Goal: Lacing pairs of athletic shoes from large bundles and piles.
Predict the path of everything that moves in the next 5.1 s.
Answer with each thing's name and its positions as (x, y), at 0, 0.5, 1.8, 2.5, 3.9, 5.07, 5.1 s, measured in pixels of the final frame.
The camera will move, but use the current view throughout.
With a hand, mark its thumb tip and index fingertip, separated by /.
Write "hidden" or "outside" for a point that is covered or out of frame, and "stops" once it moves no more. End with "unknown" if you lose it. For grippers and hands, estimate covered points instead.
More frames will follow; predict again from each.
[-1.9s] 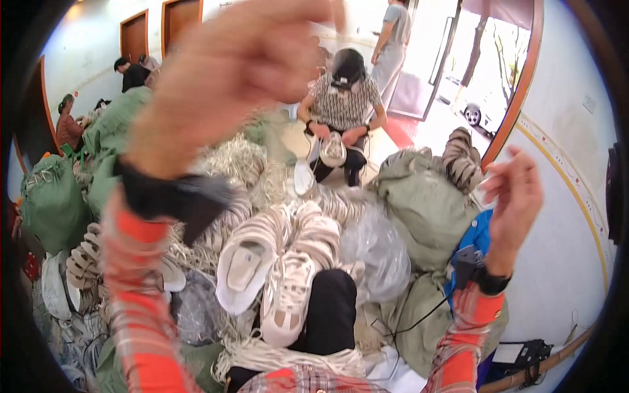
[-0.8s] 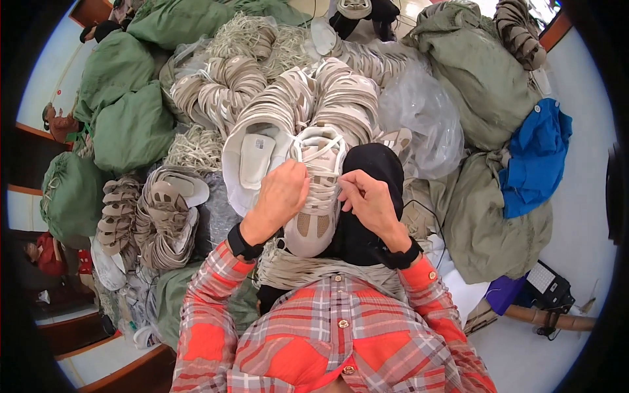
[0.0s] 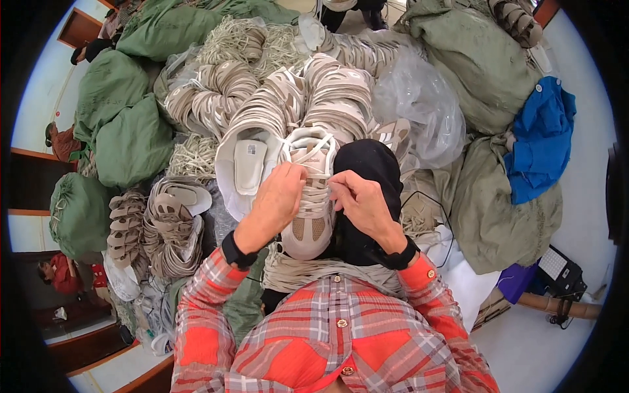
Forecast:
beige sneaker upper: (309, 193) (307, 178) (307, 193) (311, 192) (307, 194) stops
flat cream shoelace: (313, 187) (307, 145) (346, 180) (328, 178) (317, 191) (244, 165) (241, 172)
left hand: (305, 185)/(305, 177) (303, 169)/(295, 153) (286, 182)/(291, 166) (315, 182)/(314, 172) (323, 172)/(320, 171) (70, 156)/(73, 147) (74, 157)/(78, 147)
right hand: (335, 186)/(334, 185) (319, 178)/(302, 154) (490, 202)/(494, 205) (348, 179)/(350, 176) (339, 183)/(338, 182) (301, 178)/(297, 167) (293, 188)/(292, 179)

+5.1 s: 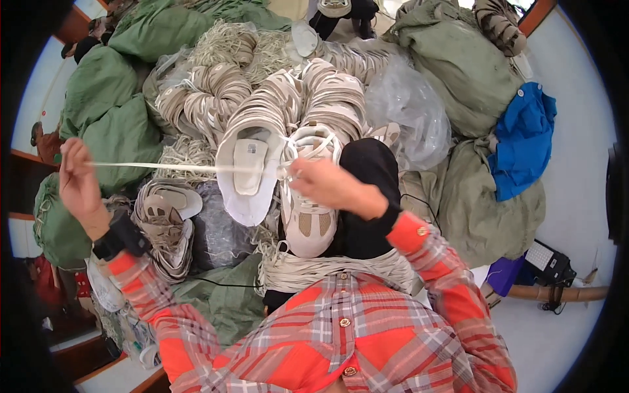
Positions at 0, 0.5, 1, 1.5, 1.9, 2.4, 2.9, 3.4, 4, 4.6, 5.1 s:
beige sneaker upper: (312, 193) (307, 194) (308, 192) (307, 192) (310, 193) (314, 192) (312, 191) (315, 191) (318, 182) (309, 174) (312, 203)
flat cream shoelace: (251, 169) (300, 185) (301, 179) (303, 180) (304, 182) (319, 168) (323, 165) (346, 162) (374, 218) (319, 165) (322, 171)
left hand: (70, 145)/(74, 136) (287, 184)/(289, 180) (288, 172)/(288, 169) (291, 171)/(289, 172) (293, 172)/(292, 172) (314, 180)/(303, 178) (276, 195)/(277, 197) (309, 174)/(309, 165) (358, 217)/(367, 209) (304, 165)/(302, 160) (324, 172)/(325, 169)
right hand: (299, 187)/(297, 179) (312, 172)/(312, 162) (306, 180)/(306, 166) (308, 172)/(302, 167) (306, 169)/(305, 171) (359, 120)/(355, 120) (446, 129)/(442, 129) (521, 139)/(518, 141) (471, 149)/(469, 149) (342, 162)/(342, 157) (337, 177)/(339, 170)

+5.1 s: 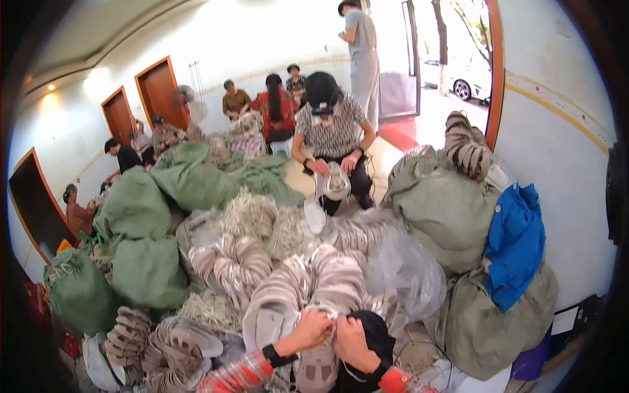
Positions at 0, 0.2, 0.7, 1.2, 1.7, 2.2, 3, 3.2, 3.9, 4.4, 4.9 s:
beige sneaker upper: (317, 352) (316, 334) (316, 344) (316, 344) (316, 344) (314, 343) (313, 346) (319, 341) (330, 342) (329, 339) (278, 336)
flat cream shoelace: (326, 329) (329, 317) (320, 333) (321, 333) (317, 331) (313, 331) (320, 337) (314, 332) (314, 332) (308, 333) hidden
left hand: (327, 329)/(328, 327) (314, 306)/(312, 304) (299, 314)/(301, 316) (289, 315)/(291, 319) (266, 314)/(268, 313) (303, 318)/(302, 315) (316, 308)/(318, 313) (282, 311)/(278, 297) (259, 319)/(255, 307) (258, 315)/(254, 305) (258, 315)/(257, 299)
right hand: (337, 333)/(338, 328) (341, 319)/(342, 317) (360, 331)/(359, 326) (357, 344)/(355, 341) (347, 345)/(348, 343) (321, 330)/(320, 325) (325, 301)/(324, 302) (329, 293)/(335, 297) (337, 313)/(333, 297) (326, 303)/(335, 292) (262, 309)/(266, 304)

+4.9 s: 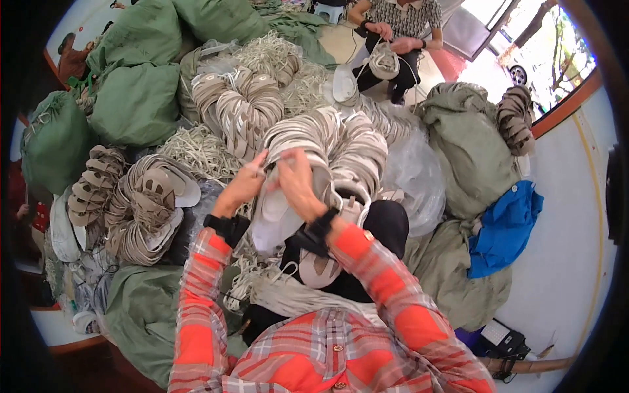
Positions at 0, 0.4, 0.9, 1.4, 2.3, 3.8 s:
beige sneaker upper: (329, 246) (330, 232) (322, 234) (320, 235) (340, 241) (325, 230)
left hand: (263, 170)/(265, 151) (262, 183)/(253, 161) (334, 198)/(334, 190) (321, 201)/(326, 185) (163, 183)/(176, 176) (312, 247)/(312, 236)
right hand: (277, 164)/(281, 158) (367, 200)/(366, 182) (354, 205)/(348, 195) (351, 220)/(354, 213) (418, 281)/(413, 281) (335, 255)/(335, 251)

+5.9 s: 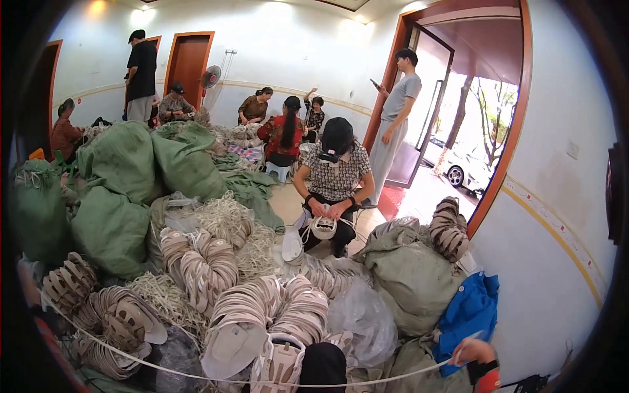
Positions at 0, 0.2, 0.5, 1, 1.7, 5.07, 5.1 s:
flat cream shoelace: (270, 383) (290, 386) (312, 386) (301, 364) (306, 366) (285, 388) (285, 387)
right hand: (449, 365)/(449, 365) (399, 369)/(400, 367) (317, 369)/(321, 361) (410, 340)/(399, 320) (382, 316)/(376, 312) (293, 389)/(295, 389) (292, 388)/(295, 389)

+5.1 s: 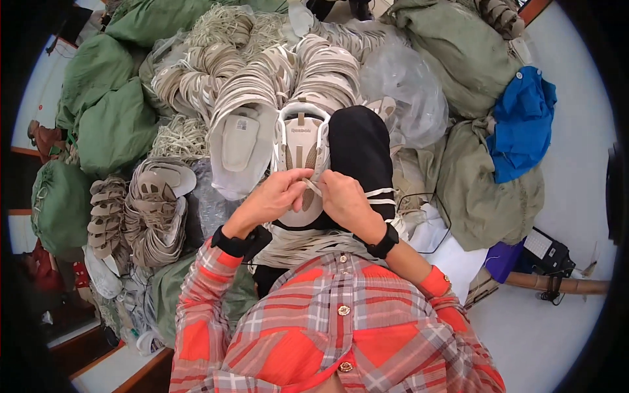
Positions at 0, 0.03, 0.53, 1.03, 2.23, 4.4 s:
beige sneaker upper: (301, 164) (301, 163) (300, 170) (302, 160) (302, 149) (294, 174)
flat cream shoelace: (313, 185) (312, 184) (314, 195) (319, 183) (307, 163) (160, 177)
left hand: (304, 184)/(311, 178) (304, 184)/(311, 177) (303, 187)/(317, 185) (303, 179)/(297, 173) (251, 130)/(257, 133) unknown
right hand: (324, 185)/(326, 184) (323, 184)/(326, 184) (312, 182)/(313, 195) (310, 183)/(314, 191) (337, 165)/(339, 163) (315, 198)/(321, 200)

